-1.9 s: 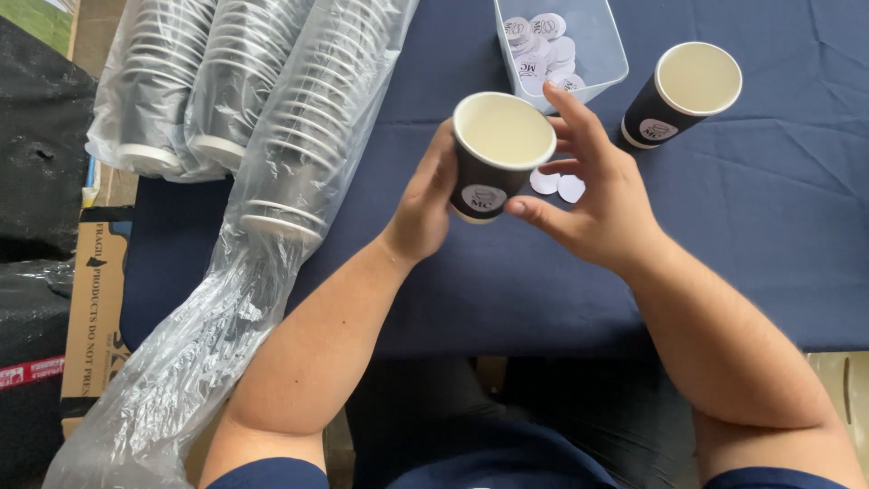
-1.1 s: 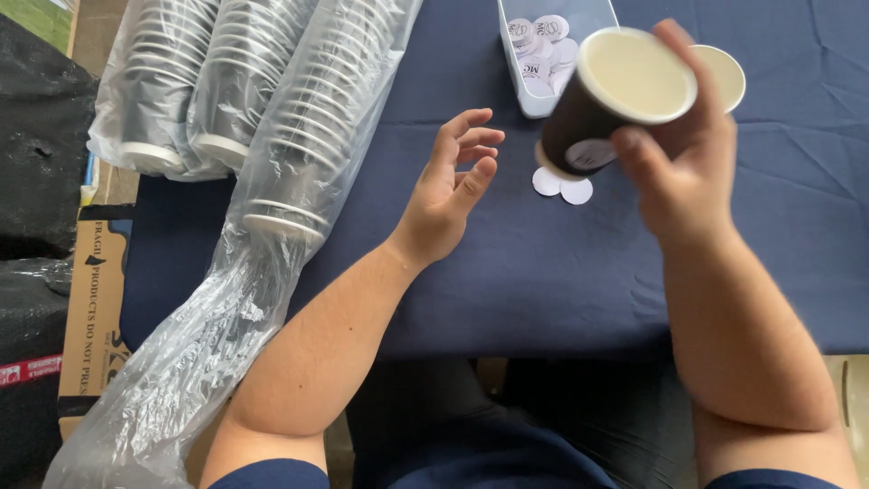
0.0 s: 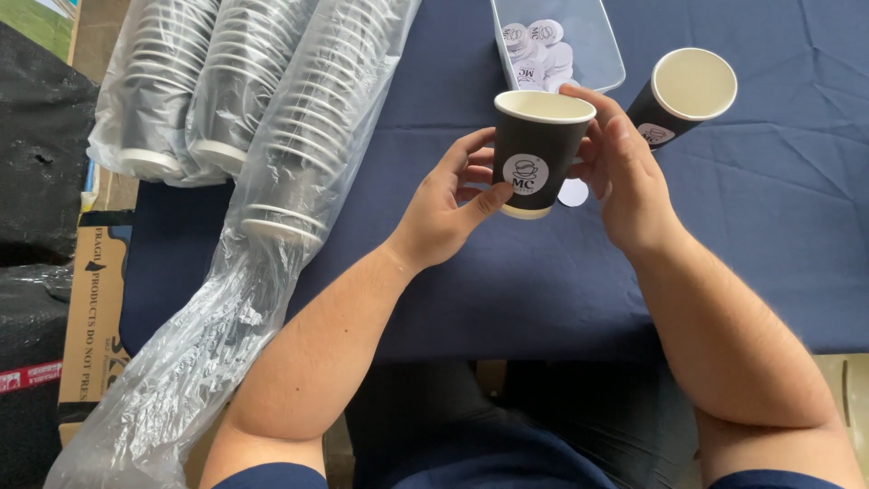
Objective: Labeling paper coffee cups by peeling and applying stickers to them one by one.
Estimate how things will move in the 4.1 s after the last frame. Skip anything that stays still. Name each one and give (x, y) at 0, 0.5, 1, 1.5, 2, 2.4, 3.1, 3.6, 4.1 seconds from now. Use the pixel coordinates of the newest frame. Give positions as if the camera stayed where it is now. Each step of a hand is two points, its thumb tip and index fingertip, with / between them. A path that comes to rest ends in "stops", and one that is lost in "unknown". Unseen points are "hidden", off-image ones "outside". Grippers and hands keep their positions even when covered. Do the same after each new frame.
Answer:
black paper cup with logo sticker: (538, 151) (539, 150) (533, 143) (527, 141) (535, 143) (586, 113) (749, 46) (661, 104) (661, 104)
left hand: (509, 189)/(503, 135) (512, 190)/(501, 133) (500, 181)/(496, 128) (484, 170)/(498, 122) (498, 182)/(492, 116) (516, 202)/(500, 126) (515, 201)/(513, 140) (521, 236)/(536, 201) (271, 471)/(275, 460)
right hand: (616, 120)/(562, 92) (617, 119)/(564, 87) (620, 120)/(568, 82) (615, 119)/(569, 85) (600, 128)/(572, 82) (563, 156)/(636, 52) (706, 83)/outside (630, 98)/(671, 35) (570, 145)/(582, 104)

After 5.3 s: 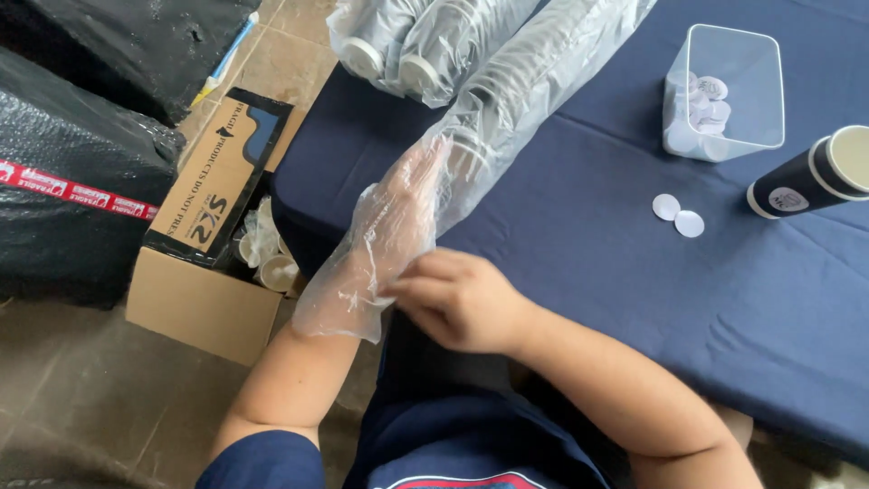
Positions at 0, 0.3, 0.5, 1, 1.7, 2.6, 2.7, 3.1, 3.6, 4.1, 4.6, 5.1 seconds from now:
plain black paper cup: (462, 144) (447, 162) (444, 175) (423, 211) (405, 184) (385, 236) (375, 272) (256, 335) (559, 266) (668, 143) (654, 162) (653, 149)
left hand: (429, 193)/(430, 183) (431, 198)/(429, 188) (431, 203)/(427, 180) (423, 245)/(400, 201) (431, 213)/(375, 199) (403, 262)/(379, 255) (391, 299)/(351, 278) (228, 363)/(240, 379) (555, 331)/(536, 253) (685, 183)/(691, 78) (661, 202)/(649, 104) (656, 193)/(644, 103)
right hand: (403, 293)/(393, 288) (494, 181)/(446, 153) (486, 189)/(445, 161) (460, 223)/(441, 155) (429, 230)/(440, 166) (426, 216)/(436, 163) (426, 216)/(435, 162) (426, 211)/(433, 157) (548, 158)/(547, 125) (720, 94)/(715, 84) (666, 110)/(675, 102) (706, 108)/(688, 95)

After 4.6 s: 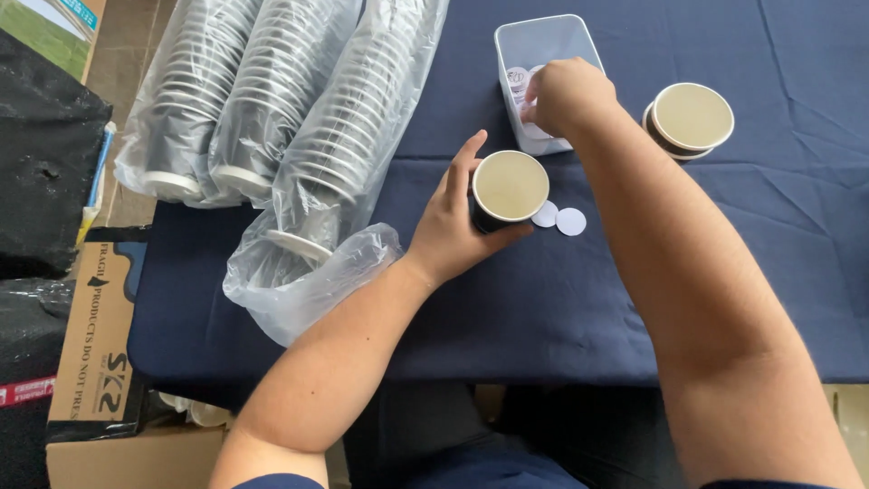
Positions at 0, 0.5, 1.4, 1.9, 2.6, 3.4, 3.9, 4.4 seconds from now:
plain black paper cup: (508, 193) (506, 175) stops
round white logo sticker: hidden hidden (549, 206) (531, 222) (514, 217) (513, 218) stops
left hand: (530, 232)/(479, 137) (525, 219)/(478, 133) (506, 222)/(510, 219) (520, 236)/(523, 224) (518, 232)/(516, 225) stops
right hand: (519, 112)/(528, 99) (557, 98)/(537, 88) (551, 202)/(559, 176) (524, 226)/(526, 218) (520, 233)/(516, 215) stops

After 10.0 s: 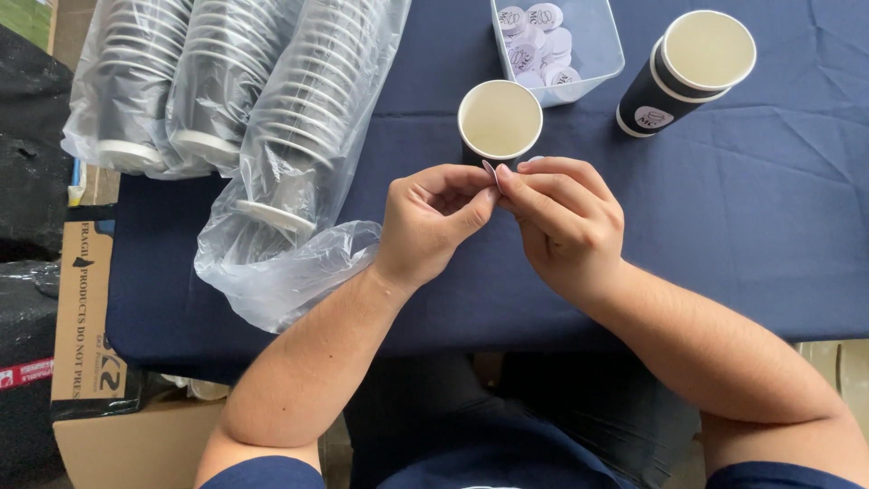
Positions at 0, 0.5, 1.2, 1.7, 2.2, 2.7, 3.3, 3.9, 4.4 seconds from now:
round white logo sticker: (490, 174) (494, 171) (493, 172) (502, 178) (504, 191) (502, 194) (504, 199) stops
left hand: (505, 192)/(503, 181) (506, 192)/(502, 178) (502, 192)/(501, 177) (502, 185)/(499, 186) (495, 189)/(498, 190) (497, 195)/(500, 194) stops
right hand: (505, 183)/(498, 171) (505, 180)/(500, 171) (508, 182)/(499, 169) (512, 183)/(506, 170) (514, 201)/(502, 177) (514, 202)/(499, 177) (517, 205)/(500, 181) (521, 203)/(504, 186) (520, 209)/(503, 189)

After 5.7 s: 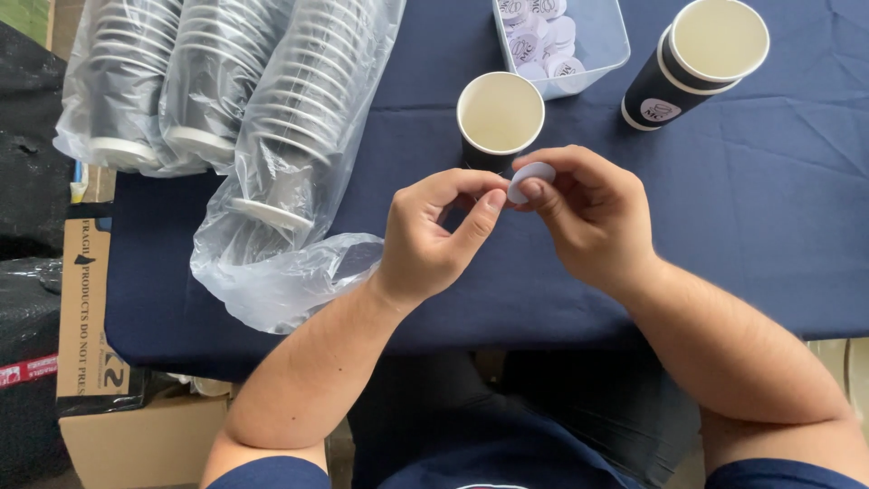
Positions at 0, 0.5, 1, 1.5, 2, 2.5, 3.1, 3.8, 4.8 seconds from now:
left hand: (506, 189)/(512, 187) (500, 202)/(508, 202) stops
right hand: (520, 178)/(511, 167) (520, 191)/(515, 145) stops

